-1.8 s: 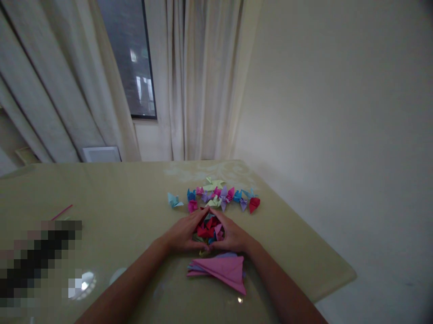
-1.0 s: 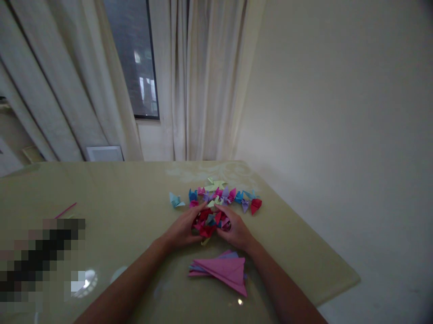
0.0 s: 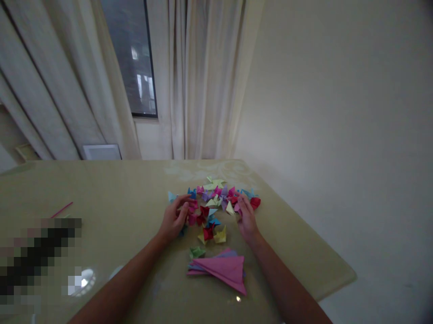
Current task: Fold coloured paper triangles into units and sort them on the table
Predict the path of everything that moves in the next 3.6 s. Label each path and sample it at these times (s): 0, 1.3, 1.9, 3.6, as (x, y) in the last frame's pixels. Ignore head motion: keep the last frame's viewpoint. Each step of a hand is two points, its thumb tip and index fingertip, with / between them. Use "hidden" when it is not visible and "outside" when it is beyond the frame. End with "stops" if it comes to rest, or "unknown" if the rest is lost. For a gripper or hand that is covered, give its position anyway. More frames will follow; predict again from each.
pile of coloured origami pieces: (210, 214) (208, 216) (212, 216) (194, 216)
left hand: (190, 203)/(192, 196) (181, 196)/(191, 198) (198, 217)/(206, 211) (185, 205)/(181, 201)
right hand: (238, 196)/(234, 193) (240, 197)/(231, 194) (224, 206)/(224, 199) (210, 277)/(202, 247)

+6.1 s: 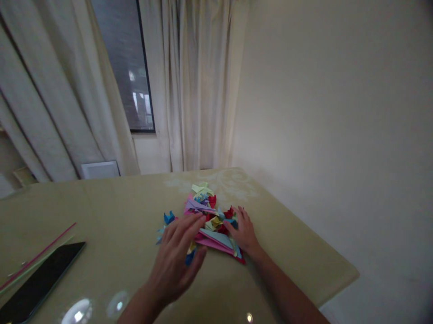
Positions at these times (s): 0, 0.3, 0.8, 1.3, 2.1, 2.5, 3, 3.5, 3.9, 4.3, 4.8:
pile of coloured origami pieces: (208, 223) (199, 226) (203, 226) (190, 240) (192, 223) (182, 223) (189, 207) (184, 212) (187, 216) (185, 203) (184, 208)
right hand: (226, 220)/(231, 208) (220, 212)/(223, 200) (191, 195)/(194, 194) (187, 218)/(185, 220) (202, 226)/(200, 206) (192, 237)/(190, 228) (207, 208)/(208, 208) (202, 209)/(205, 194) (188, 224)/(183, 204) (187, 198)/(186, 194) (185, 191)/(184, 191)

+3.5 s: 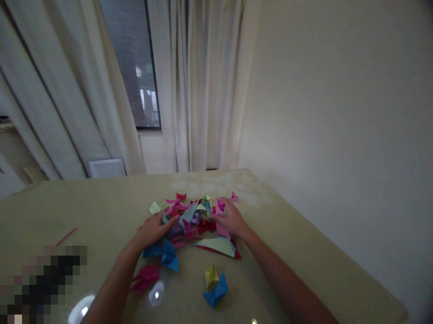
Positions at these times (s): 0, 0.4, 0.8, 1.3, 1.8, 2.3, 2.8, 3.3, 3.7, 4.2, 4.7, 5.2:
pile of coloured origami pieces: (192, 221) (195, 224) (194, 213) (193, 220) (193, 231) stops
light blue folded paper triangle: hidden hidden (188, 204) (186, 205) (187, 202) (188, 209) (190, 211) (192, 215) (191, 221) (191, 217) stops
rose pink folded paper triangle: hidden hidden (197, 192) (193, 196) (192, 192) (192, 193) (193, 194) (187, 204) (187, 206) (188, 201) (190, 198) (191, 196)
left hand: (179, 218)/(173, 208) (198, 243)/(194, 209) (188, 215)/(190, 196) (189, 209)/(196, 199) (187, 208)/(190, 207) (186, 202)/(186, 209) (190, 205)/(183, 214) (188, 202)/(175, 217) (185, 199)/(186, 200) (187, 198)/(187, 198) (195, 206)/(194, 199) (191, 202)/(194, 197)
right hand: (211, 217)/(215, 199) (196, 233)/(190, 209) (196, 205)/(194, 200) (193, 198)/(192, 196) (197, 193)/(197, 197) (198, 192)/(198, 197) (197, 191)/(197, 195) (196, 192)/(195, 199) (196, 193)/(196, 199) (195, 193)/(194, 196) stops

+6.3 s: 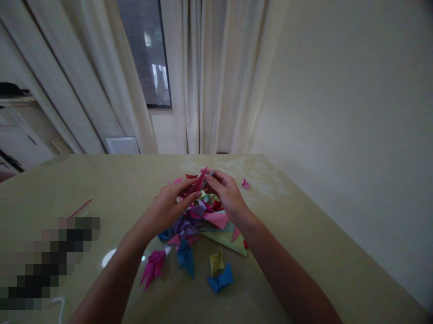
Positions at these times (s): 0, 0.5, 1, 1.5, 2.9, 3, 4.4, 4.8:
pile of coloured origami pieces: (198, 221) (198, 221) (198, 221) (198, 217) (192, 227) stops
pale green folded paper triangle: (229, 240) (229, 240) (229, 240) (229, 240) (229, 240) (229, 240) hidden (235, 213)
light blue folded paper triangle: (208, 178) (204, 209) (214, 233) stops
rose pink folded paper triangle: (198, 182) (198, 183) (190, 187) hidden hidden hidden hidden hidden
left hand: (202, 193)/(204, 183) (202, 192)/(203, 183) (196, 193)/(196, 189) (191, 235)/(194, 202) (205, 196)/(203, 179) (204, 195)/(205, 184) (196, 229)/(201, 225) (197, 221)/(198, 221)
right hand: (205, 175)/(200, 174) (203, 179)/(201, 173) (202, 180)/(200, 175) (216, 243)/(200, 204) (196, 189)/(191, 173) (192, 193)/(189, 172) (222, 226)/(216, 216) (218, 202)/(222, 204)

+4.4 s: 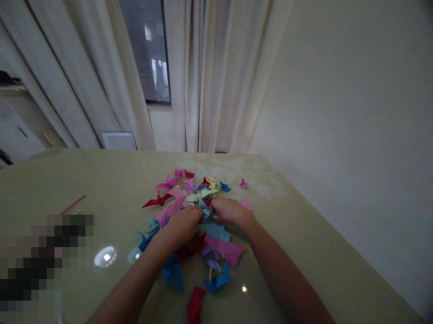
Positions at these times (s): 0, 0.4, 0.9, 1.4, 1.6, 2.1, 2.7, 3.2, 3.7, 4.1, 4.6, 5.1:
pale green folded paper triangle: hidden (234, 213) (209, 199) (208, 192) (206, 193) (199, 194) (199, 186) (205, 184) (199, 191) (186, 198) hidden hidden
left hand: (193, 228)/(199, 225) (195, 220)/(196, 220) (204, 192)/(209, 189) (182, 188)/(183, 188) (178, 191)/(176, 189) (197, 189)/(197, 186) (198, 190)/(202, 191) (204, 197)/(207, 187) (198, 187)/(200, 195) (185, 193)/(190, 193) (195, 241)/(199, 200) (190, 205)/(195, 187)
right hand: (220, 225)/(214, 215) (217, 201)/(221, 203) (211, 178)/(211, 180) (212, 174)/(212, 173) (213, 173)/(213, 175) (211, 173)/(211, 176) (201, 184)/(198, 184) (203, 183)/(207, 187) (203, 180)/(204, 186) (215, 176)/(212, 172) (205, 191)/(207, 183) (194, 189)/(191, 179)

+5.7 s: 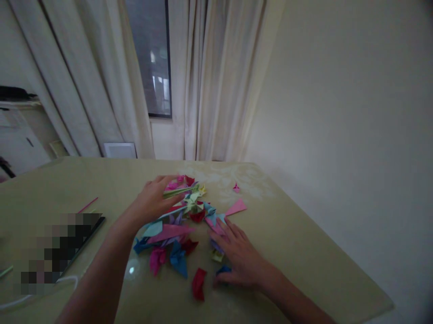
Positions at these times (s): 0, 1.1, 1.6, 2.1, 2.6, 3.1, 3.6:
pile of coloured origami pieces: (184, 221) (169, 214) stops
pink folded paper triangle: (216, 227) (211, 239) (202, 230) (256, 242) (258, 235) (244, 242) (242, 252)
left hand: (184, 196)/(178, 180) (197, 262)/(202, 233) (177, 228)/(174, 210) (229, 229)/(243, 223) (239, 229)/(240, 234) (207, 202)/(205, 202) (188, 203)/(188, 203)
right hand: (212, 286)/(207, 229) (200, 208)/(198, 198) (219, 233)/(220, 233) (250, 213)/(248, 221) (255, 208)/(249, 210) (239, 217)/(238, 215) (238, 251)/(235, 232)

